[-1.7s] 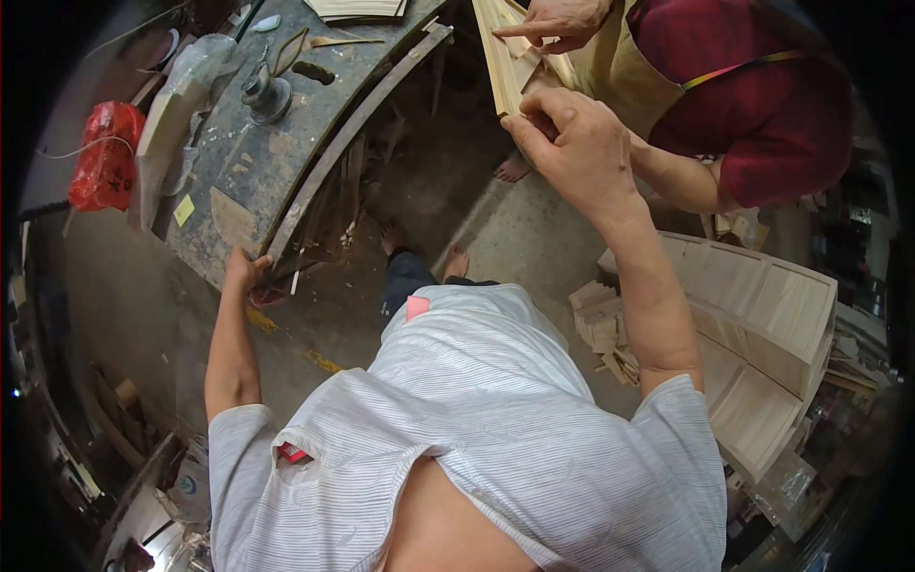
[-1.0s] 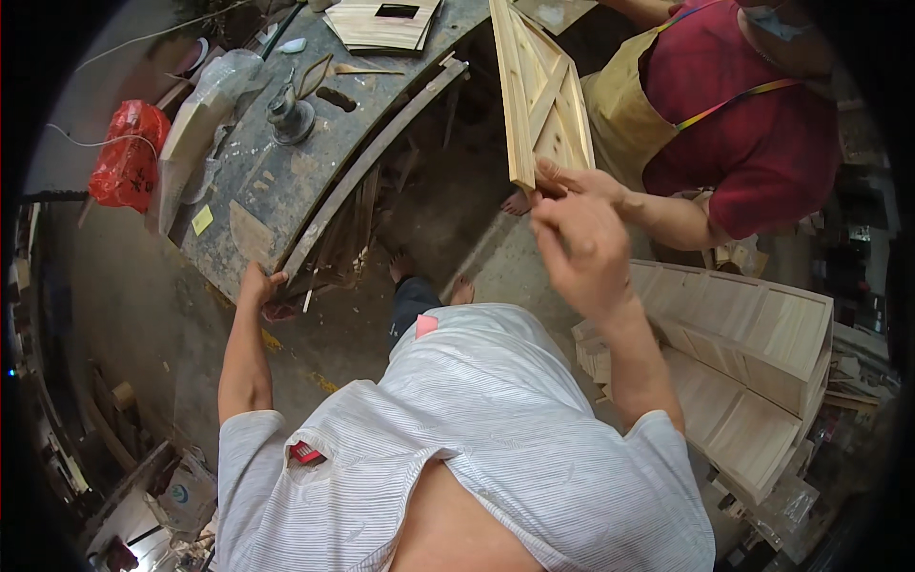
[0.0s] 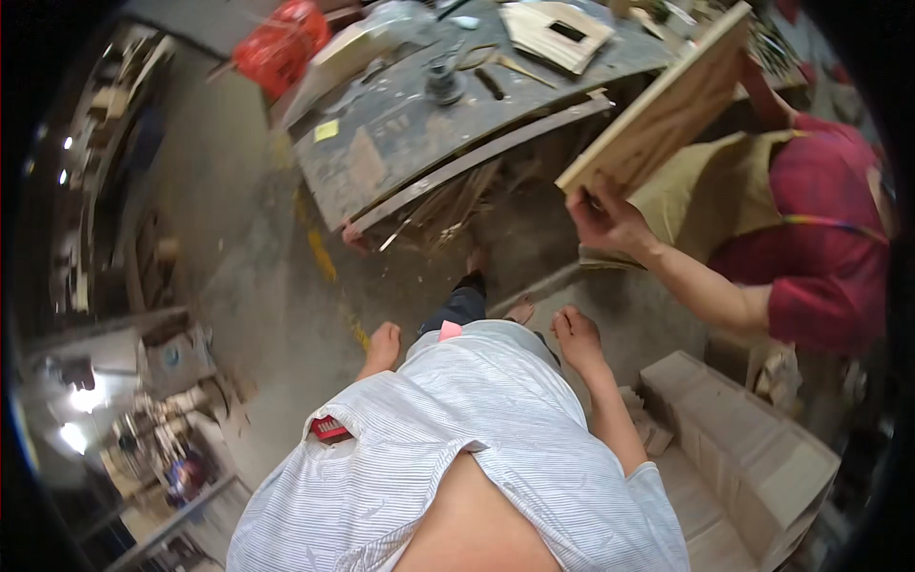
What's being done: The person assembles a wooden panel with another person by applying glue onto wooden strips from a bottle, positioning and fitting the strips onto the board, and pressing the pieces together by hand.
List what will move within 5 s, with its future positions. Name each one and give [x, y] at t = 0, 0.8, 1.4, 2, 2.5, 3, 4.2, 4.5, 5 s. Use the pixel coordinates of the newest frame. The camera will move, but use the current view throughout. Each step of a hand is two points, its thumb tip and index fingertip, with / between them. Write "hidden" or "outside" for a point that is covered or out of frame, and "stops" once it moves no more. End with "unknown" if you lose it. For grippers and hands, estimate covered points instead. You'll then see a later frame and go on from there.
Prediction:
left hand: [391, 325]/[393, 327] [371, 330]/[369, 322] [384, 291]/[384, 281] [370, 266]/[370, 254] [366, 314]/[363, 306] [462, 202]/[464, 162] [413, 236]/[412, 214] [407, 273]/[403, 253] [428, 232]/[425, 210]
right hand: [557, 316]/[557, 320] [483, 358]/[486, 354] [504, 353]/[509, 343] [518, 205]/[372, 172] [495, 332]/[491, 328] [544, 320]/[540, 312] [551, 311]/[551, 305] [544, 303]/[544, 299] [543, 303]/[543, 298]

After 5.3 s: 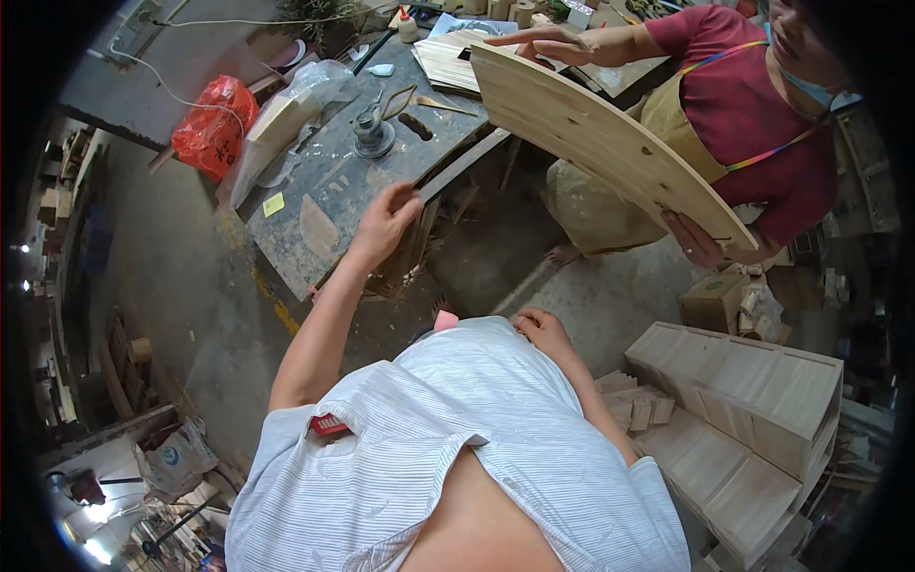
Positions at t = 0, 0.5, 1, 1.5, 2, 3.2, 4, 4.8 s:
left hand: [417, 205]/[411, 186] [448, 110]/[444, 91] [459, 139]/[456, 119] [454, 164]/[452, 146] [460, 176]/[456, 158] [437, 152]/[428, 123] [400, 219]/[385, 194] [353, 273]/[334, 252]

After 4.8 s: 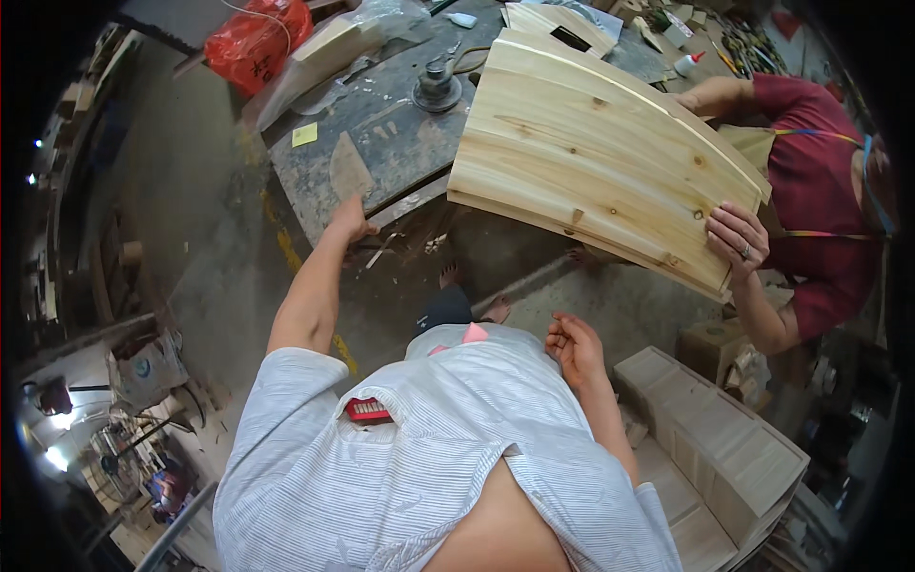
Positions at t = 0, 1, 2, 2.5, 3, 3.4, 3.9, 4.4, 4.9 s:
left hand: [374, 231]/[358, 202] [376, 235]/[363, 217] [347, 219]/[362, 218] [326, 174]/[378, 168] [323, 190]/[346, 181] [304, 214]/[322, 201] [312, 206]/[329, 194] [338, 202]/[347, 204] [341, 182]/[317, 189]
right hand: [566, 320]/[555, 314] [553, 308]/[554, 281] [533, 286]/[540, 243] [541, 283]/[550, 238] [554, 304]/[557, 260] [552, 279]/[554, 240] [550, 284]/[547, 248] [525, 324]/[525, 307] [514, 334]/[515, 326]

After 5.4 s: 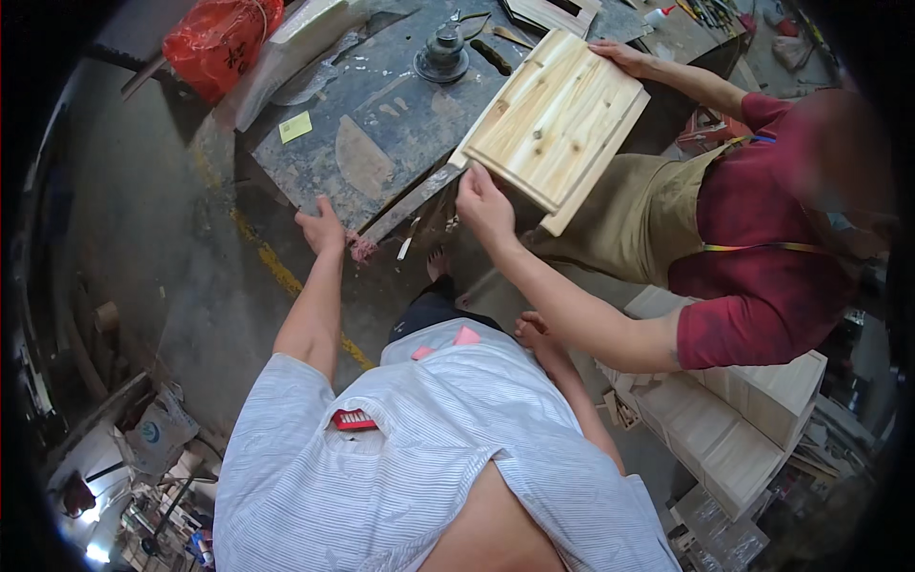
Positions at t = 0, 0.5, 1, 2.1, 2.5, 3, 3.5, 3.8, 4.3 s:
right hand: [522, 324]/[519, 326] [511, 349]/[511, 346] [514, 355]/[514, 351] [509, 354]/[510, 348] [500, 355]/[501, 348] [495, 353]/[495, 348] stops

